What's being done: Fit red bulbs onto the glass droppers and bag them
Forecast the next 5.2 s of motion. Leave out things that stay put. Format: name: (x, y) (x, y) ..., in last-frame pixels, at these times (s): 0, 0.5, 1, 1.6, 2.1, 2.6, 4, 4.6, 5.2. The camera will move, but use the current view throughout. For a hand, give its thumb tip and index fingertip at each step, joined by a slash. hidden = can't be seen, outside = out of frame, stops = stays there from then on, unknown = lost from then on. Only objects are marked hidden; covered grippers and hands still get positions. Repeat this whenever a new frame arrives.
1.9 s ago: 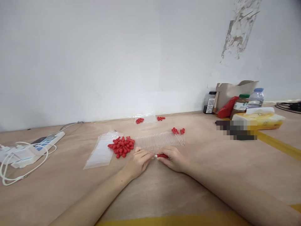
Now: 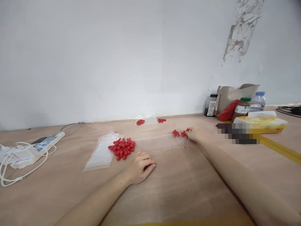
red rubber bulb: hidden hidden hidden hidden (132, 143) (150, 160) (152, 161) (151, 164) (155, 149)
clear glass dropper tube: hidden hidden hidden hidden hidden hidden (159, 159) (159, 162) (165, 151)
left hand: (154, 165)/(157, 166) (154, 165)/(157, 165) (154, 165)/(157, 164) (138, 146)/(136, 146) (134, 142)/(134, 143) (148, 162)/(151, 161) (154, 161)/(156, 162) (155, 165)/(156, 166) (152, 160)/(152, 150)
right hand: (186, 133)/(184, 131) (188, 131)/(189, 129) (181, 135)/(179, 136) (182, 137)/(185, 137) (182, 136)/(184, 137) unknown

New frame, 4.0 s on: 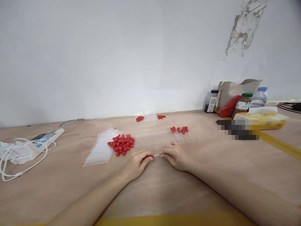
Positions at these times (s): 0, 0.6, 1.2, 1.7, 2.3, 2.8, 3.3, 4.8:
red rubber bulb: (151, 156) (150, 159) (154, 145) (181, 128) (179, 129) hidden hidden hidden
clear glass dropper tube: (158, 155) (158, 157) (164, 147) (183, 136) hidden hidden hidden hidden
left hand: (152, 157)/(155, 158) (154, 160)/(154, 161) (150, 156)/(151, 146) (150, 157)/(152, 151) (151, 156)/(152, 156) (151, 156)/(152, 156) (151, 156)/(152, 156) (148, 152)/(151, 149)
right hand: (163, 155)/(161, 157) (161, 156)/(161, 161) (167, 145)/(167, 148) (183, 132)/(183, 133) (180, 134)/(181, 137) (178, 134)/(180, 138) (177, 135)/(180, 138) (164, 148)/(161, 149)

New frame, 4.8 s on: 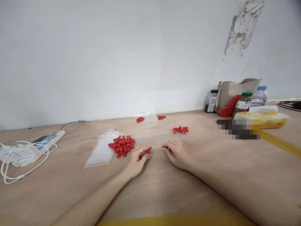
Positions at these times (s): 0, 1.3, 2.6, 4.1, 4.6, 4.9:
red rubber bulb: (149, 151) (149, 159) (184, 128) hidden hidden hidden
clear glass dropper tube: (159, 148) (159, 157) (189, 136) hidden hidden hidden
left hand: (149, 153)/(152, 150) (154, 159)/(155, 159) (150, 158)/(152, 157) (150, 158)/(151, 157) (133, 139)/(130, 141) (135, 138)/(132, 140)
right hand: (165, 149)/(162, 149) (164, 156)/(162, 158) (188, 132)/(188, 134) (178, 133)/(182, 138) (168, 144)/(166, 143) (170, 147)/(165, 146)

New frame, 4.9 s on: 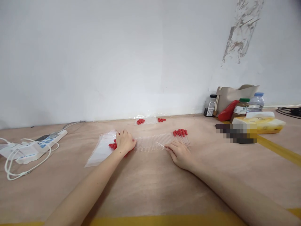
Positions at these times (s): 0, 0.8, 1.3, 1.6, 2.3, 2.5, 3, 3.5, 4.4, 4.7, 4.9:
red rubber bulb: hidden (149, 153) (151, 153) (152, 159) (150, 162) (151, 159) (177, 129) (177, 132) hidden hidden hidden
clear glass dropper tube: (162, 145) (163, 149) (159, 154) (159, 158) (159, 160) (159, 159) (182, 136) hidden hidden hidden hidden
clear glass dropper tube: hidden hidden hidden hidden hidden hidden hidden hidden hidden (170, 132) (166, 140)
left hand: (136, 139)/(132, 141) (151, 155)/(152, 156) (152, 155)/(154, 157) (154, 160)/(155, 162) (155, 162)/(156, 164) (152, 161)/(156, 158) (149, 160)/(152, 155) (150, 161)/(152, 159) (148, 159)/(150, 159) (130, 138)/(127, 142) (129, 136)/(123, 138)
right hand: (169, 149)/(165, 148) (168, 151)/(165, 152) (164, 156)/(160, 157) (164, 158)/(160, 160) (162, 160)/(161, 163) (163, 160)/(163, 162) (180, 133)/(180, 133) (180, 136)/(181, 136) (175, 137)/(176, 139) (175, 136)/(176, 138) (173, 145)/(169, 142)

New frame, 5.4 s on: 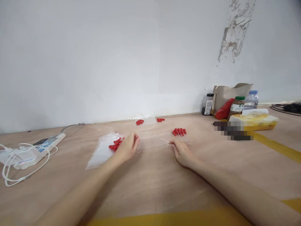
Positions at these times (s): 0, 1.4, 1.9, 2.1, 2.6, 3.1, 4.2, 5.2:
red rubber bulb: hidden (152, 159) (151, 157) (166, 133) (175, 129) (176, 131) hidden hidden
clear glass dropper tube: (166, 141) (160, 158) (160, 157) (172, 138) hidden hidden hidden hidden
red rubber bulb: hidden hidden hidden hidden hidden hidden (119, 136) (142, 151)
right hand: (173, 145)/(169, 145) (166, 157)/(163, 160) (164, 157)/(164, 159) (175, 140)/(174, 143) (177, 133)/(177, 134) (176, 134)/(179, 135) (172, 136)/(174, 137) (171, 149)/(166, 145)

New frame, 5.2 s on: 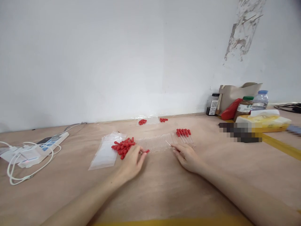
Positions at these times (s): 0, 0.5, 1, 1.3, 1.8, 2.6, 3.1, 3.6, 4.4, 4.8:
red rubber bulb: (146, 152) (151, 156) (151, 158) (155, 164) (153, 166) (176, 130) (175, 133) stops
clear glass dropper tube: (170, 145) (160, 156) (160, 158) (161, 162) (162, 164) (180, 137) hidden hidden (179, 140) (179, 140)
red rubber bulb: hidden hidden hidden hidden hidden hidden hidden hidden (112, 138) (149, 152)
left hand: (144, 150)/(143, 152) (151, 158)/(155, 158) (154, 160)/(156, 159) (156, 164)/(159, 165) (156, 167)/(158, 168) (151, 164)/(154, 158) (152, 163)/(154, 163) (152, 163)/(154, 163) (117, 139)/(115, 140) (148, 154)/(152, 153)
right hand: (176, 151)/(170, 146) (168, 158)/(165, 159) (166, 159)/(163, 161) (167, 161)/(164, 163) (166, 163)/(167, 168) (181, 136)/(179, 136) (177, 136)/(178, 140) (174, 135)/(175, 137) (177, 151)/(172, 150) (174, 153)/(168, 152)

